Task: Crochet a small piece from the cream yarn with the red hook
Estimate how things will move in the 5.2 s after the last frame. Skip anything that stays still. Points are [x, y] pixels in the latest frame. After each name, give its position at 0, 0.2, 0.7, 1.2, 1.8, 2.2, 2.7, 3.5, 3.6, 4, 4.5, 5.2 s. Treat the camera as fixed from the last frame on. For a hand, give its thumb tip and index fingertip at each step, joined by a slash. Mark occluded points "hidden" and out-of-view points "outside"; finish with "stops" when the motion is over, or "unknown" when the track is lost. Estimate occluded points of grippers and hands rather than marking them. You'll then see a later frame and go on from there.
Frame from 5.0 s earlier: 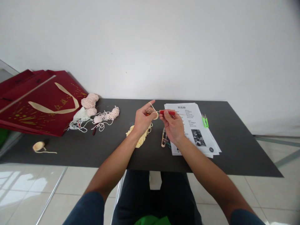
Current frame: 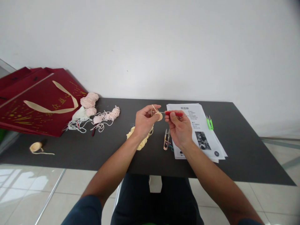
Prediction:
red crochet hook: [174, 113] [175, 114] [171, 126] [177, 114] [180, 115] [178, 116] [174, 113] [172, 113] [172, 114] [174, 114] [179, 115] [179, 115]
small cream crochet piece: [159, 116] [159, 117] [158, 115] [159, 117] [154, 117] [150, 117] [156, 115] [159, 117] [159, 117] [158, 116] stops
left hand: [162, 115]/[160, 107] [162, 114]/[159, 103] [159, 110]/[155, 99] [162, 114]/[158, 101] [157, 115]/[157, 101] [153, 118]/[159, 107] [161, 115]/[160, 109] [162, 115]/[159, 105] [161, 115]/[159, 104] [161, 114]/[158, 104] [159, 113]/[156, 103] [158, 112]/[155, 104]
right hand: [171, 112]/[173, 112] [171, 112]/[172, 112] [162, 125]/[163, 121] [172, 114]/[174, 113] [173, 115]/[176, 114] [172, 116]/[175, 116] [172, 111]/[172, 112] [168, 112]/[168, 112] [169, 112]/[169, 112] [171, 112]/[172, 112] [173, 113]/[176, 114] [173, 114]/[175, 114]

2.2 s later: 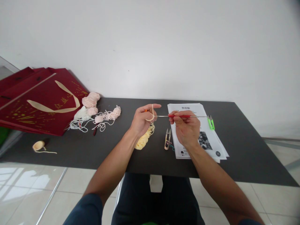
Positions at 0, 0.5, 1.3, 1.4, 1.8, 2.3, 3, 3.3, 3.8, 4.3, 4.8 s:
red crochet hook: [180, 116] [176, 112] [173, 113] [173, 114] [176, 113] [180, 114] [181, 115] [179, 114] [181, 113] [181, 117] [175, 125]
small cream crochet piece: [151, 117] [157, 115] [160, 117] [160, 117] [159, 115] [158, 115] [158, 114] [159, 115] [160, 115] [158, 115] [156, 113]
left hand: [154, 117]/[160, 106] [162, 115]/[161, 108] [163, 114]/[160, 104] [163, 114]/[160, 104] [162, 113]/[160, 103] [160, 112]/[157, 102] [159, 111]/[156, 104] [160, 112]/[156, 104] [161, 111]/[155, 101] [160, 112]/[154, 102] [157, 110]/[151, 102]
right hand: [173, 116]/[176, 115] [173, 111]/[173, 111] [169, 111]/[169, 111] [170, 111]/[170, 112] [172, 111]/[173, 111] [174, 112]/[177, 113] [174, 113]/[177, 114] [174, 113]/[177, 113] [177, 112]/[179, 112] [173, 115]/[177, 115] [167, 124]/[166, 121]

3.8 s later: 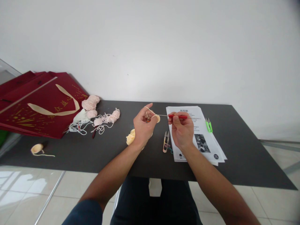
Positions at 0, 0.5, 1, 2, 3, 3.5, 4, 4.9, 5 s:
red crochet hook: [178, 116] [178, 120] [172, 128] [177, 121] [175, 116] [174, 116] [171, 127] [177, 116] [178, 117]
left hand: [159, 115]/[153, 104] [158, 115]/[153, 105] [155, 113]/[149, 105] [158, 117]/[152, 104] [160, 117]/[158, 112] [161, 116]/[155, 103] [159, 113]/[152, 102] [160, 117]/[156, 104] [160, 117]/[156, 103]
right hand: [174, 115]/[176, 116] [171, 118]/[174, 118] [165, 127]/[163, 124] [169, 120]/[171, 120] [172, 114]/[173, 115] [170, 114]/[171, 114] [163, 125]/[162, 121] [172, 116]/[175, 115] [172, 116]/[176, 115]

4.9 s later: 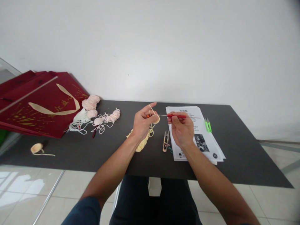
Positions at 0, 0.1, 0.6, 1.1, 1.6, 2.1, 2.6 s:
left hand: [161, 117]/[157, 103] [160, 117]/[156, 103] [154, 119]/[157, 108] [162, 118]/[161, 113] [161, 116]/[156, 102] [158, 116]/[156, 105] [159, 116]/[155, 105]

